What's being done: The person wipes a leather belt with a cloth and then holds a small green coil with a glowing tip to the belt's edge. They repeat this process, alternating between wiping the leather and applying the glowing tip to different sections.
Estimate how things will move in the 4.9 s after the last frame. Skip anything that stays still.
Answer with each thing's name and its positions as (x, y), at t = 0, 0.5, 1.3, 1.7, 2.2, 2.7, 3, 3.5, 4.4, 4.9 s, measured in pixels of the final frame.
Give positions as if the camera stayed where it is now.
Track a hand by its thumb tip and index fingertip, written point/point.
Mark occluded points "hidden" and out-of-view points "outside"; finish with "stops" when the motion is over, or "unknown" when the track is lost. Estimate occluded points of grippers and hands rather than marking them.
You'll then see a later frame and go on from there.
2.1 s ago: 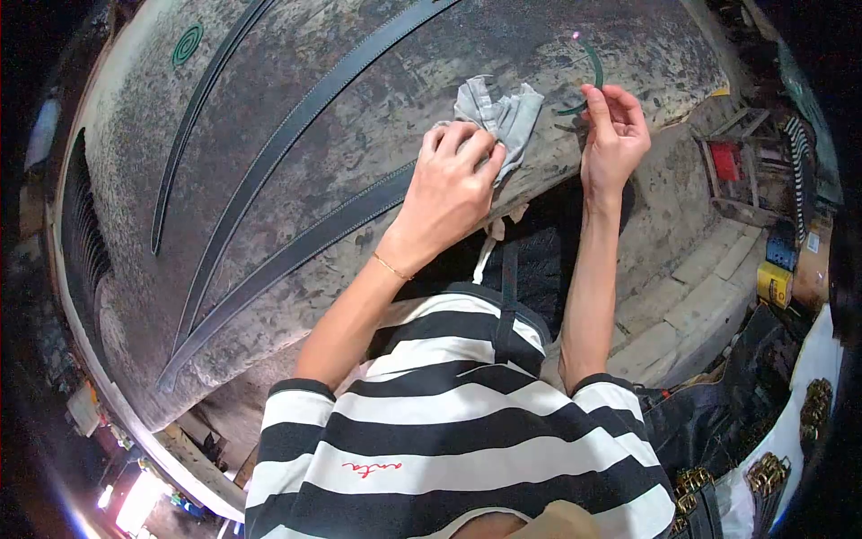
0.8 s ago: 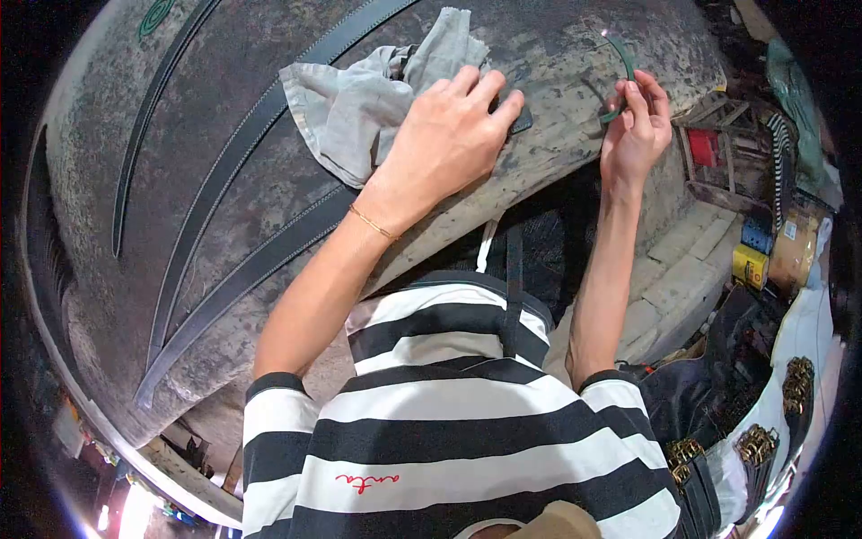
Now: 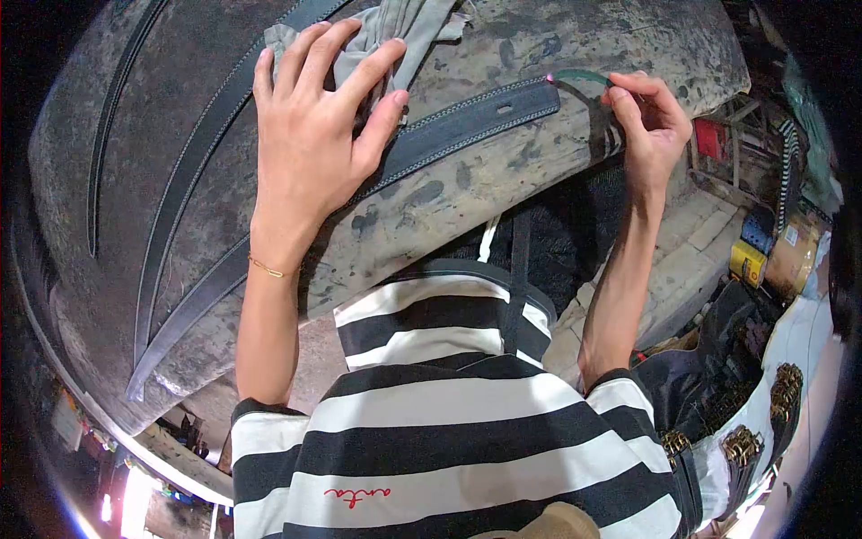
grey cloth: (373, 47) (443, 37) (558, 41) (532, 42) (476, 43) (420, 18) (419, 19) (409, 39) stops
green coil piece with glowing tip: (597, 77) (600, 75) (679, 72) (678, 70) (676, 68) (670, 66) (659, 64) (612, 74) (597, 79) (600, 80)
black stitched leather belt: (312, 217) (312, 217) (312, 217) (312, 217) (312, 217) (312, 217) (300, 214) (317, 198) stops
right hand: (611, 87)/(613, 75) (616, 86)/(615, 73) (689, 88)/(688, 75) unknown

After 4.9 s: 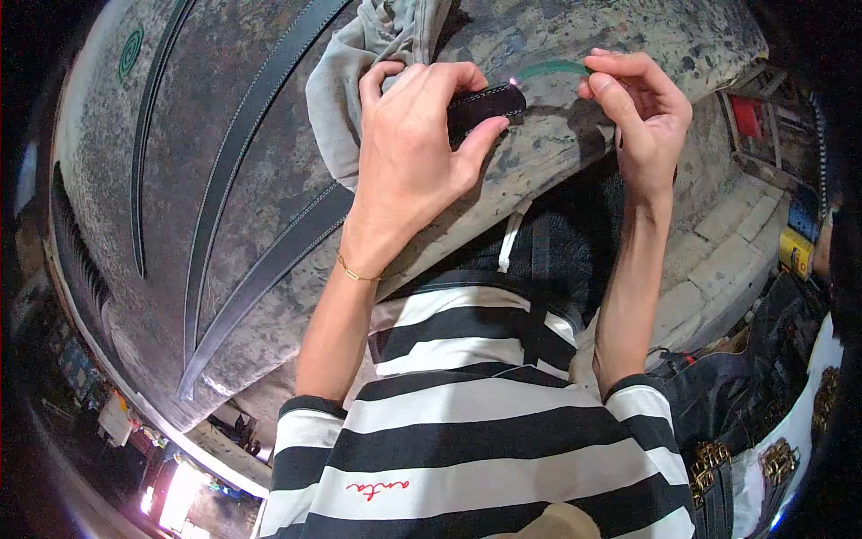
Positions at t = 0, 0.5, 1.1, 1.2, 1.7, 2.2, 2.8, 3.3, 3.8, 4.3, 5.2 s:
grey cloth: (360, 74) (359, 74) (360, 73) (360, 72) (375, 75) (375, 67) (369, 74) (370, 70) (376, 66) (388, 93) (491, 88)
green coil piece with glowing tip: (571, 66) (570, 66) (574, 65) (571, 67) (626, 41) (566, 63) (550, 71) (554, 67) (547, 72) (555, 68) (646, 26)
black stitched leather belt: (310, 226) (309, 228) (310, 227) (309, 227) (298, 233) (294, 246) (294, 246) (293, 244) (288, 254) stops
left hand: (497, 123)/(473, 87) (495, 122)/(474, 86) (495, 124)/(474, 86) (493, 122)/(474, 88) (492, 135)/(480, 112) (427, 143)/(424, 120) (424, 140)/(424, 121) (421, 137)/(420, 120) (391, 108)/(382, 89) (402, 83)/(391, 33) (501, 108)/(508, 79)
right hand: (593, 75)/(586, 59) (594, 77)/(585, 58) (593, 74)/(587, 57) (595, 73)/(588, 56) (649, 64)/(644, 44) (586, 73)/(579, 59) (570, 78)/(564, 67) (573, 76)/(565, 64) (570, 78)/(562, 65) (575, 77)/(568, 67) (666, 53)/(663, 37)

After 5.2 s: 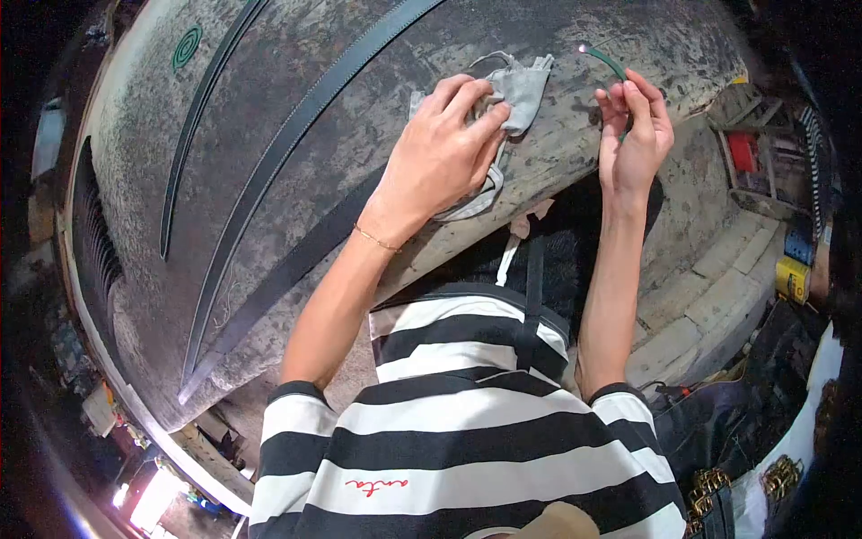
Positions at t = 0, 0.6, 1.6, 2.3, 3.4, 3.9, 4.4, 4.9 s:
grey cloth: (492, 119) (449, 132) (430, 157) (430, 158) (478, 124) (458, 130) (386, 123) (377, 126)
green coil piece with glowing tip: (614, 65) (572, 77) (536, 103) (531, 106) (593, 73) (603, 71) (597, 68) (555, 85)
left hand: (498, 134)/(504, 112) (443, 113)/(440, 99) (418, 124)/(411, 122) (417, 123)/(412, 122) (495, 137)/(501, 119) (471, 140)/(464, 126) (491, 138)/(505, 116) (482, 123)/(468, 81)
right hand: (630, 85)/(628, 72) (594, 86)/(591, 76) (551, 110)/(546, 99) (551, 111)/(546, 99) (607, 86)/(606, 75) (619, 86)/(617, 73) (612, 81)/(610, 71) (580, 94)/(577, 80)

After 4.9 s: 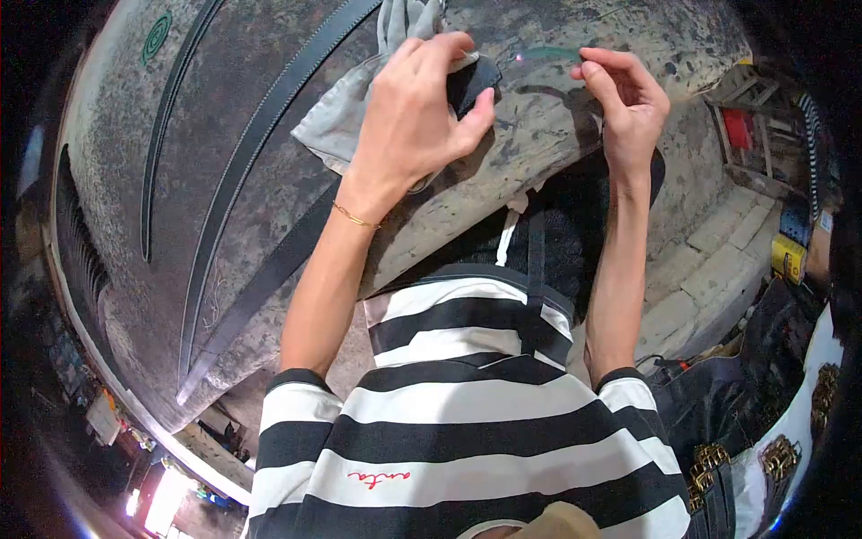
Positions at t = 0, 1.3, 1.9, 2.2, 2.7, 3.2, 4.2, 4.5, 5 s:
grey cloth: (366, 97) (361, 103) (367, 80) (430, 71) (449, 56) (435, 43) (328, 53) stops
green coil piece with glowing tip: (566, 53) (550, 61) (576, 47) (615, 43) (623, 43) (622, 43) (608, 40) (604, 39) (604, 33)
black stitched leather belt: (307, 230) (309, 232) (299, 234) (291, 246) stops
left hand: (486, 92)/(470, 46) (484, 91)/(464, 51) (465, 98)/(448, 53) (440, 71)/(439, 56) (531, 106)/(531, 75) (411, 13)/(407, 7) (463, 90)/(485, 69) (464, 87)/(478, 68) (439, 63)/(439, 45)
right hand: (593, 63)/(589, 49) (570, 70)/(564, 55) (592, 60)/(589, 46) (630, 62)/(632, 50) (639, 62)/(642, 52) (638, 61)/(640, 49) unknown

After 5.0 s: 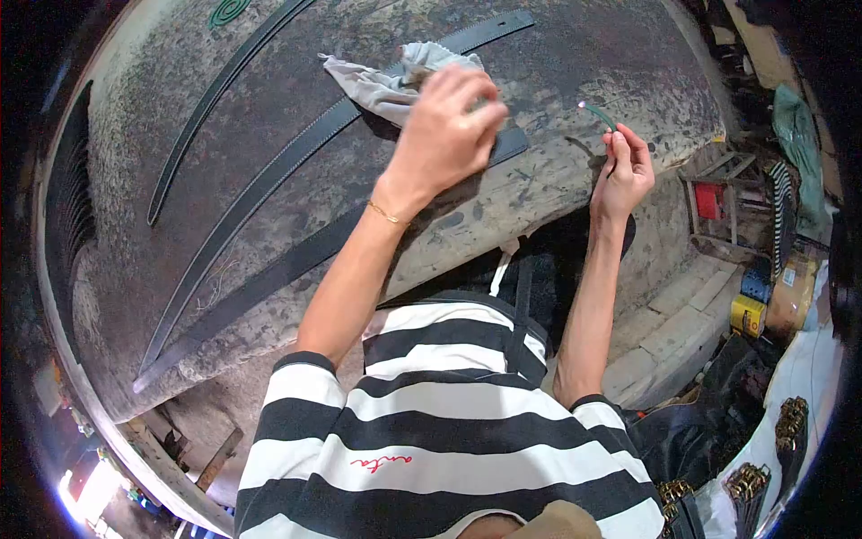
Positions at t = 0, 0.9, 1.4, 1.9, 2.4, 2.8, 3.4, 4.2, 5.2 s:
grey cloth: (401, 84) (406, 90) (407, 89) (407, 89) (407, 89) (408, 89) (456, 113) (404, 97) (432, 108)
green coil piece with glowing tip: (607, 119) (551, 123) (547, 124) (546, 124) (547, 123) (547, 124) (606, 120) (652, 125) (671, 163)
left hand: (494, 120)/(499, 107) (455, 100)/(446, 71) (456, 99)/(446, 71) unknown
right hand: (616, 131)/(616, 121) (563, 132)/(563, 124) (563, 133)/(563, 125) (562, 132)/(561, 124) (561, 133)/(562, 124) (563, 133)/(561, 124) (617, 136)/(619, 129) (647, 145)/(652, 139) (660, 178)/(667, 171)

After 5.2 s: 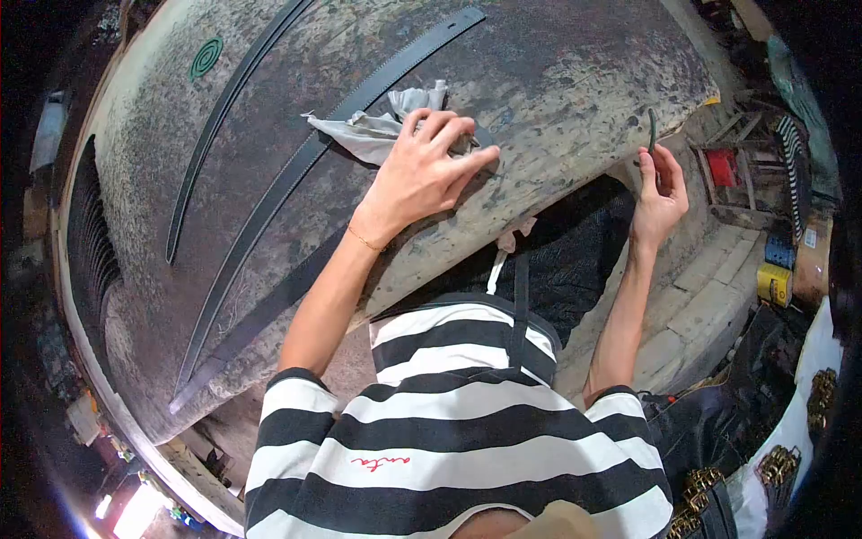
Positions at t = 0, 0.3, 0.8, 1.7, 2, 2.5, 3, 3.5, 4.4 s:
grey cloth: (388, 128) (385, 130) (384, 129) (384, 133) (385, 133) (384, 133) (383, 132) (418, 143) (420, 144)
green coil piece with glowing tip: (653, 135) (641, 125) (622, 105) (524, 135) (520, 138) (524, 132) (526, 131) (591, 101) (640, 151)
left hand: (470, 166)/(494, 145) (466, 169)/(495, 155) (468, 166)/(490, 149) (439, 124)/(418, 93) (439, 125)/(419, 97) (439, 124)/(418, 97) (438, 121)/(413, 93) (489, 160)/(488, 150) (492, 169)/(496, 141)
right hand: (644, 152)/(651, 143) (635, 143)/(642, 133) (620, 126)/(623, 113) (536, 136)/(534, 131) (533, 140)/(531, 134) (534, 137)/(532, 131) (539, 133)/(537, 126) (600, 114)/(598, 105) (641, 165)/(640, 160)

